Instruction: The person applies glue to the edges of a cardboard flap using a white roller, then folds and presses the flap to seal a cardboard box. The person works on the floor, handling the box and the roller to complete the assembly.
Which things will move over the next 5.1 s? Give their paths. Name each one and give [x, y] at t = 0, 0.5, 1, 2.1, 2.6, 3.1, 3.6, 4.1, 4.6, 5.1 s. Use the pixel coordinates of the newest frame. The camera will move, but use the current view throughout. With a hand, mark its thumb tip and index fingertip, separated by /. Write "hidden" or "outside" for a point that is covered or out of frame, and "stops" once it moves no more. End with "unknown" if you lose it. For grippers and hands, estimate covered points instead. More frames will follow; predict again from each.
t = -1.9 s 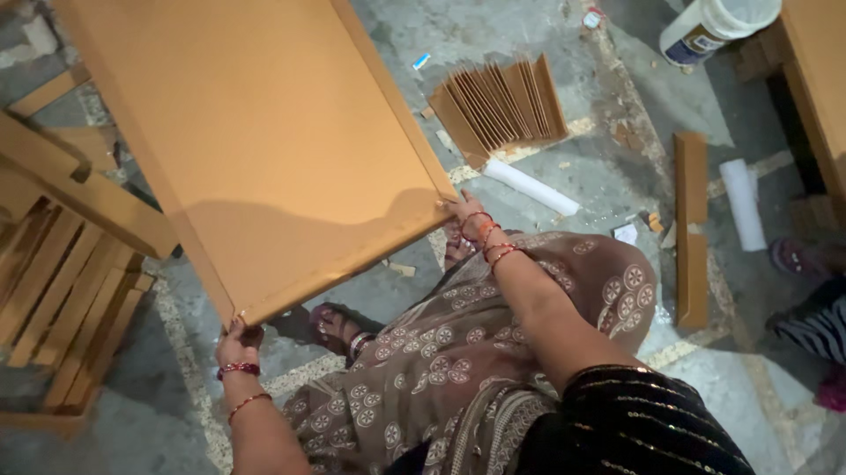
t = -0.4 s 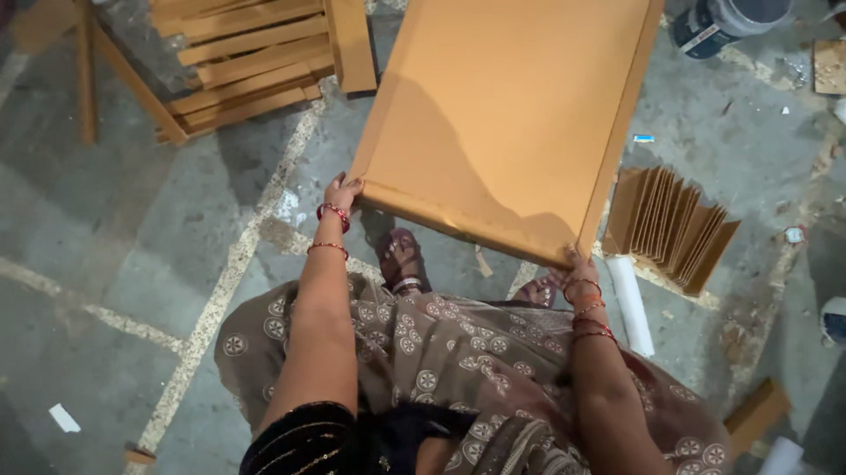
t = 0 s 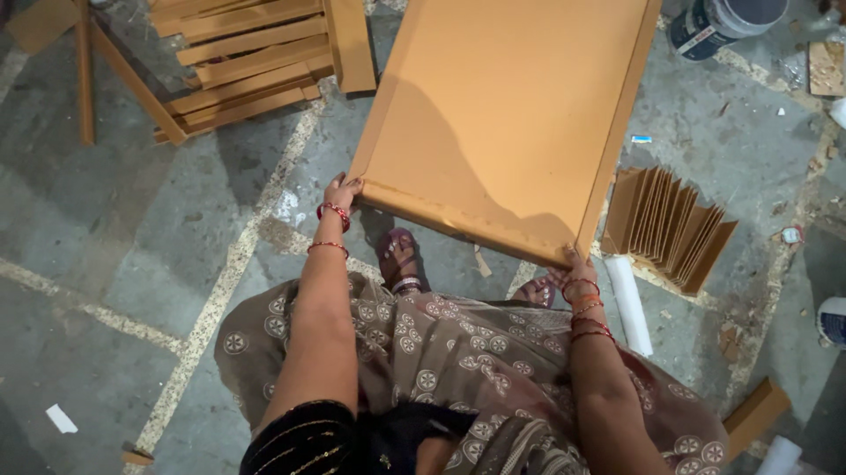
long folded cardboard strip: [251, 103] [251, 103] [251, 103] [381, 68] [494, 93] [787, 5] [408, 89] [693, 15] [805, 25] [739, 72]
left hand: [363, 176]/[345, 169] [365, 172]/[344, 168] [371, 187]/[359, 193] [433, 146]/[439, 142] [522, 133]/[532, 130] [451, 170]/[465, 133] [475, 104]/[471, 72] [479, 151]/[475, 87] [465, 150]/[461, 88] [461, 150]/[457, 93]
right hand: [567, 244]/[572, 243] [566, 239]/[571, 242] [566, 249]/[560, 257] [504, 208]/[554, 140] [533, 166]/[539, 142] [725, 137]/[723, 120] [518, 203]/[527, 135] [665, 92]/[682, 85] [758, 88]/[755, 108] [714, 122]/[704, 139]

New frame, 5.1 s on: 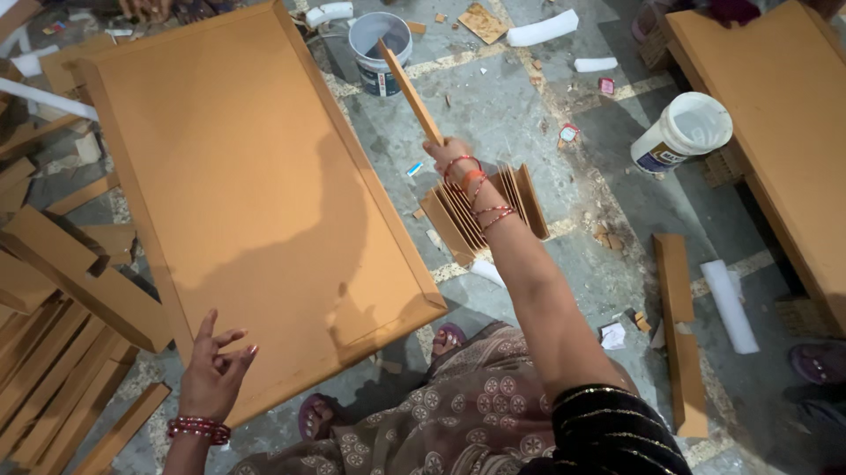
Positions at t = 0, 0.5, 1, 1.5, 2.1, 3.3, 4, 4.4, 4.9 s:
long folded cardboard strip: [411, 95] [411, 165] stops
left hand: [251, 350]/[209, 314] [248, 361]/[207, 327] [236, 412]/[215, 391] [210, 411]/[216, 396] [236, 387]/[233, 371] [157, 392]/[144, 385] [248, 387]/[246, 388] [238, 384]/[233, 389] [240, 365]/[235, 372]
right hand: [422, 142]/[431, 153] [422, 179]/[439, 159] [435, 214]/[448, 201] [455, 214]/[461, 215] [458, 221]/[461, 222] [431, 247]/[439, 246] [436, 281]/[433, 276] [436, 268]/[431, 258] [434, 289]/[427, 259]

